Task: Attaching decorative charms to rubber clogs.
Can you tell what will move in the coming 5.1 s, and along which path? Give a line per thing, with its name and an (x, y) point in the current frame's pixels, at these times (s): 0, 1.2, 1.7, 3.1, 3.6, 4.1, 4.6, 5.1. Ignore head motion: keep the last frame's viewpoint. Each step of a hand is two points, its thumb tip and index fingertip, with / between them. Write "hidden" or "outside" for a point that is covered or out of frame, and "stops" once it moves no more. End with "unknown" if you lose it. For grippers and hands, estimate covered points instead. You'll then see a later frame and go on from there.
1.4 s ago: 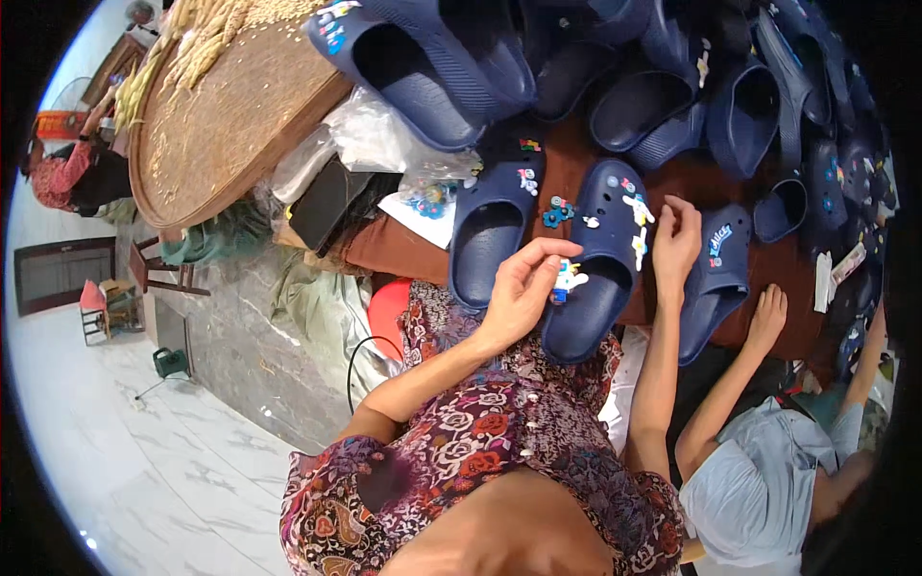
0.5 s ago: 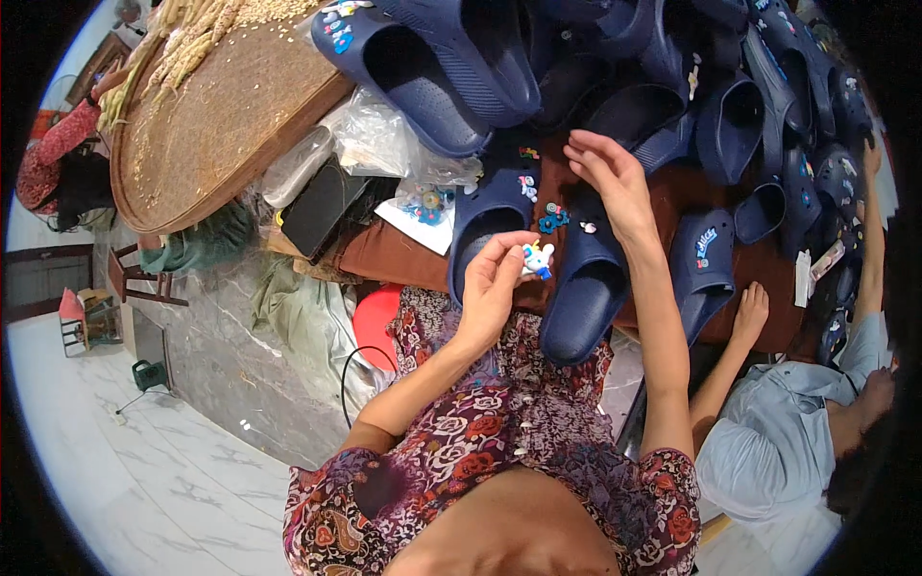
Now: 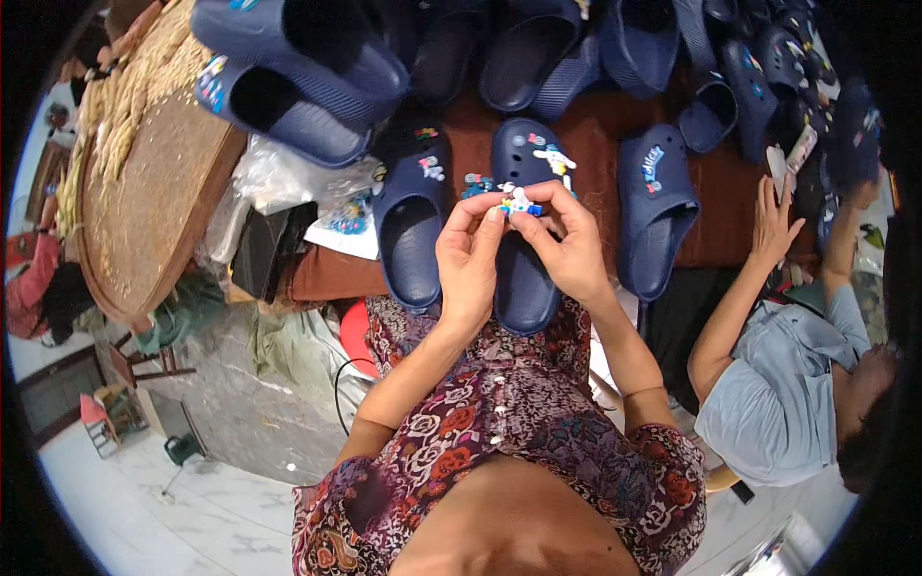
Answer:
white rabbit charm: (517, 203) (603, 223) (570, 234) (580, 188) (574, 186) (569, 188) (567, 180) (570, 188)
navy clog with white rabbit charms: (527, 238) (528, 215) (501, 185) (454, 194) (454, 194) (454, 194) (454, 194) (478, 187)
navy clog with Alice banner: (657, 206) (657, 206) (657, 206) (657, 206) (531, 209) (538, 210) (534, 209) (539, 251)
left hand: (495, 212)/(504, 199) (535, 213)/(551, 216) (481, 199)/(487, 181) (520, 284)/(518, 247) (562, 216)/(568, 212) (558, 213)/(571, 221) (564, 243)/(554, 224) (546, 271)/(544, 236)
right hand: (513, 221)/(515, 199) (601, 229)/(605, 223) (578, 237)/(580, 228) (584, 187)/(576, 177) (579, 183)/(571, 179) (574, 183)/(575, 187) (565, 177)/(574, 167) (533, 155)/(526, 135)

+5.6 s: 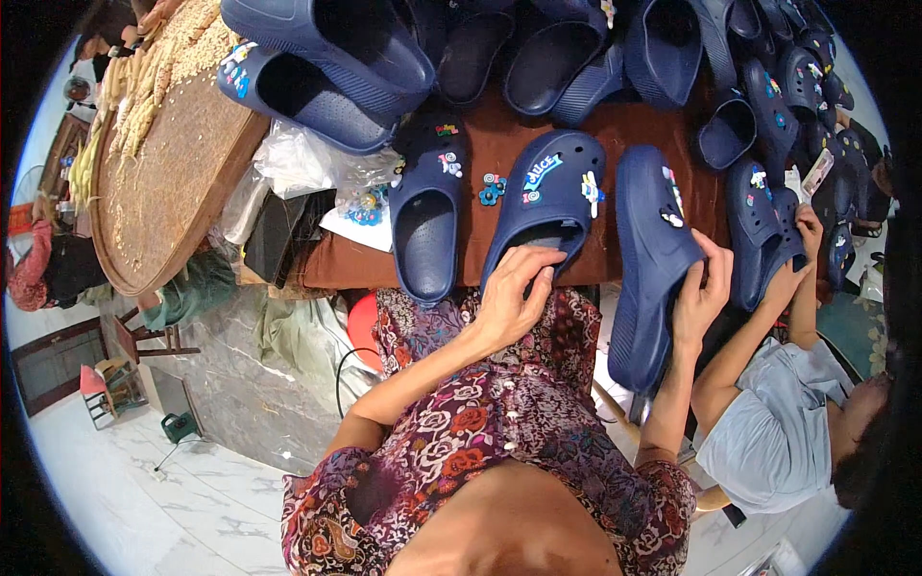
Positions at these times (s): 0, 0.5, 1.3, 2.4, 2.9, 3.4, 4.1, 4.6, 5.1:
navy clog with white rabbit charms: (651, 259) (671, 223) (682, 209) stops
navy clog with Alice banner: (545, 216) (546, 219) (536, 234) (538, 228) (541, 228) (542, 227) (534, 237) (532, 250) (535, 258)
blue flower charm: (500, 186) (500, 186) (500, 186) (607, 155) (606, 179) (603, 182) (599, 202) (603, 225) (604, 230)
left hand: (546, 272)/(558, 254) (548, 267)/(556, 244) (558, 283)/(571, 250) (573, 258)/(561, 244) (574, 245)/(567, 234) (565, 229)/(572, 226) (555, 242)/(561, 236) (547, 271)/(561, 248) (559, 284)/(567, 262)
right hand: (696, 259)/(694, 232) (700, 218)/(702, 198) (526, 175)/(525, 166) (602, 163)/(607, 147) (609, 185)/(608, 174) (602, 187)/(601, 167) (598, 206)/(589, 164) (601, 231)/(598, 185) (603, 237)/(602, 190)

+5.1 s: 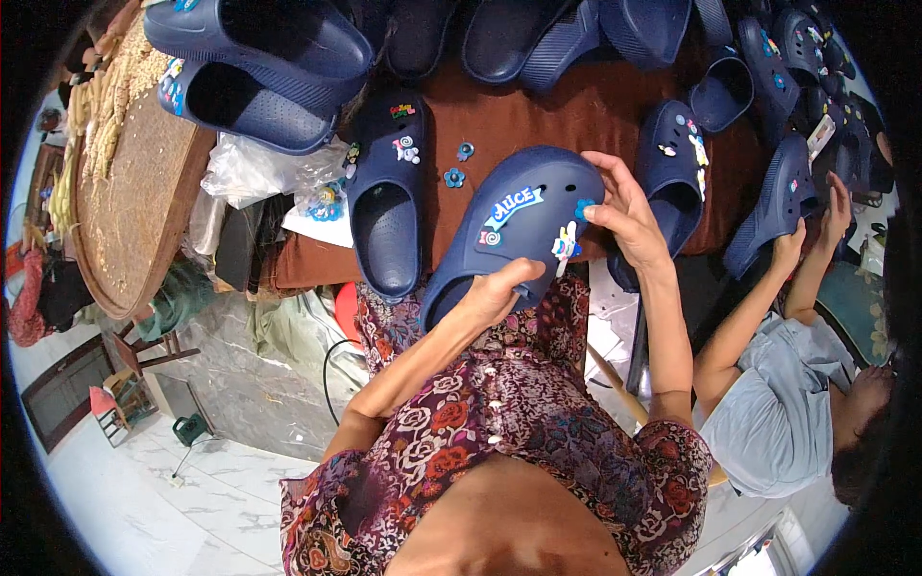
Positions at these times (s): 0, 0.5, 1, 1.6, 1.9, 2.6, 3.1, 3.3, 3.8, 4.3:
white rabbit charm: (566, 246) (566, 246) (553, 227) (561, 231) stops
small pink and blue charm: (465, 150) (465, 150) (465, 150) (465, 150) (465, 150) (557, 131) (556, 169) stops
left hand: (538, 265)/(546, 240) (522, 238)/(534, 218) (520, 232)/(531, 220) (532, 233)/(542, 224) (533, 234)/(541, 220) (535, 239)/(544, 226) (536, 238)/(545, 224) (534, 236)/(544, 224) (535, 239)/(543, 225) (534, 240)/(544, 232)
right hand: (585, 212)/(582, 158) (579, 207)/(589, 168) (560, 231)/(566, 220) (585, 175)/(591, 154) (507, 147)/(504, 134) (559, 142)/(563, 129) (568, 178)/(568, 169) (565, 176)/(564, 169) (557, 177)/(545, 142) (553, 186)/(536, 149)

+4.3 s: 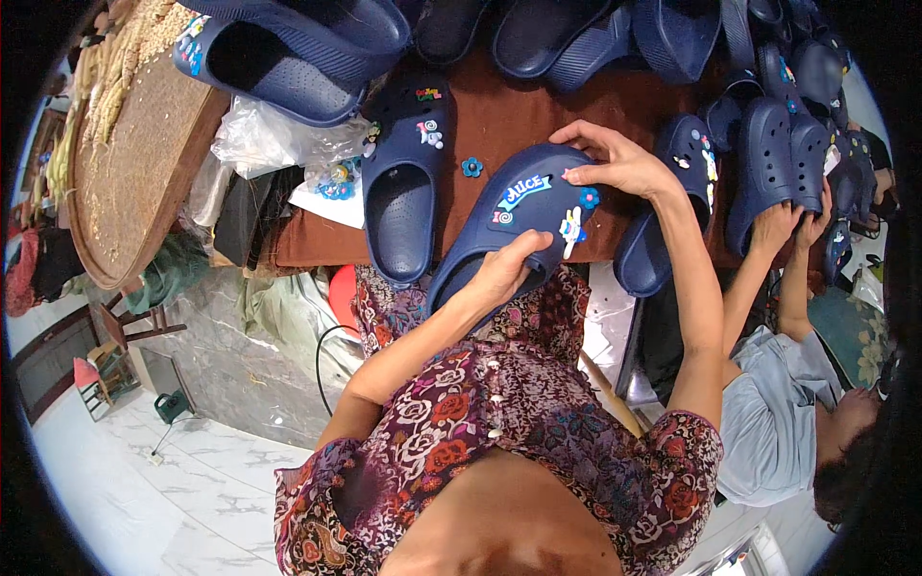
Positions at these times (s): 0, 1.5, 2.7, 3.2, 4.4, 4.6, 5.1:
white rabbit charm: (571, 230) (569, 224) (764, 59) (764, 59) hidden hidden hidden
navy clog with Alice banner: (511, 230) (521, 221) (719, 84) hidden outside outside hidden
left hand: (545, 236)/(554, 230) (521, 236)/(531, 232) (589, 256)/(613, 233) (517, 223)/(533, 204) (517, 211)/(525, 177) (517, 210)/(510, 162) (492, 206)/(515, 174)
right hand: (568, 185)/(553, 147) (567, 226)/(574, 208) (679, 210)/(690, 181) (773, 31)/(742, 21) (753, 13)/(742, 15) (728, 52)/(722, 38) (636, 223)/(655, 210)

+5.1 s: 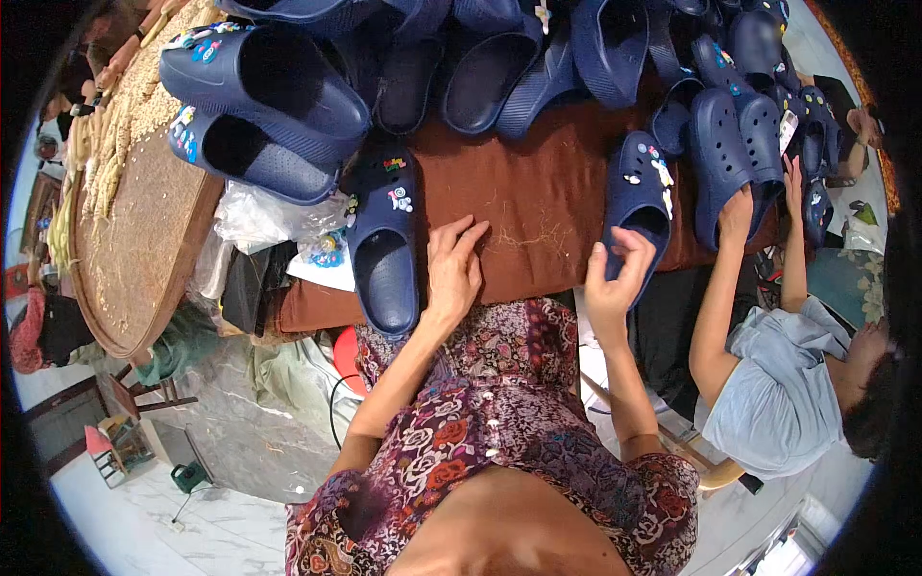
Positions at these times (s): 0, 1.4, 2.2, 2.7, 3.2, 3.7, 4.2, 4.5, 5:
navy clog with white rabbit charms: (637, 209) (529, 246) (536, 251) (538, 251) (537, 252) (535, 252) (517, 258) stops
blue flower charm: hidden (483, 205) (514, 189) (514, 191) (513, 190) (492, 198) stops
left hand: (468, 256)/(483, 224) (491, 207)/(486, 192) (515, 189)/(512, 170) (514, 189)/(489, 157) (517, 188)/(494, 152) (498, 232)/(478, 197) (483, 234)/(462, 203) (484, 201)/(468, 185) (464, 192)/(463, 197)
right hand: (600, 245)/(615, 229) (546, 255)/(547, 244) (555, 204)/(557, 188) (550, 190)/(559, 170) (546, 193)/(559, 173) (575, 201)/(571, 184) (555, 213)/(558, 194) (550, 211)/(552, 192) (559, 220)/(561, 202)

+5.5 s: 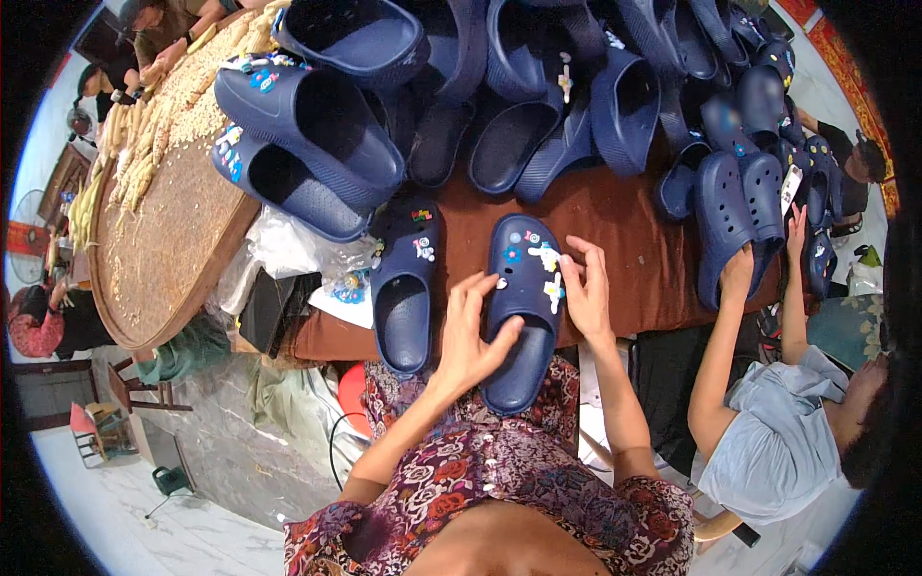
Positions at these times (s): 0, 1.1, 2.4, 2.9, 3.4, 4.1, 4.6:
navy clog with white rabbit charms: (523, 310) (506, 305) (492, 301) (482, 298) stops
navy clog with yellow charms: (558, 154) (591, 155) (570, 290) (560, 300) (560, 306) (560, 306) (564, 299)
left hand: (512, 320)/(493, 277) (469, 309)/(480, 270) (460, 309)/(483, 280) (454, 310)/(477, 284) (487, 353)/(510, 336) (506, 360)/(529, 341) (555, 349)/(562, 298)
right hand: (565, 258)/(570, 241) (587, 208)/(591, 206) (594, 306)/(609, 286) (588, 314)/(600, 278) (528, 280)/(527, 263) (626, 228)/(628, 218) (590, 265)/(602, 257)

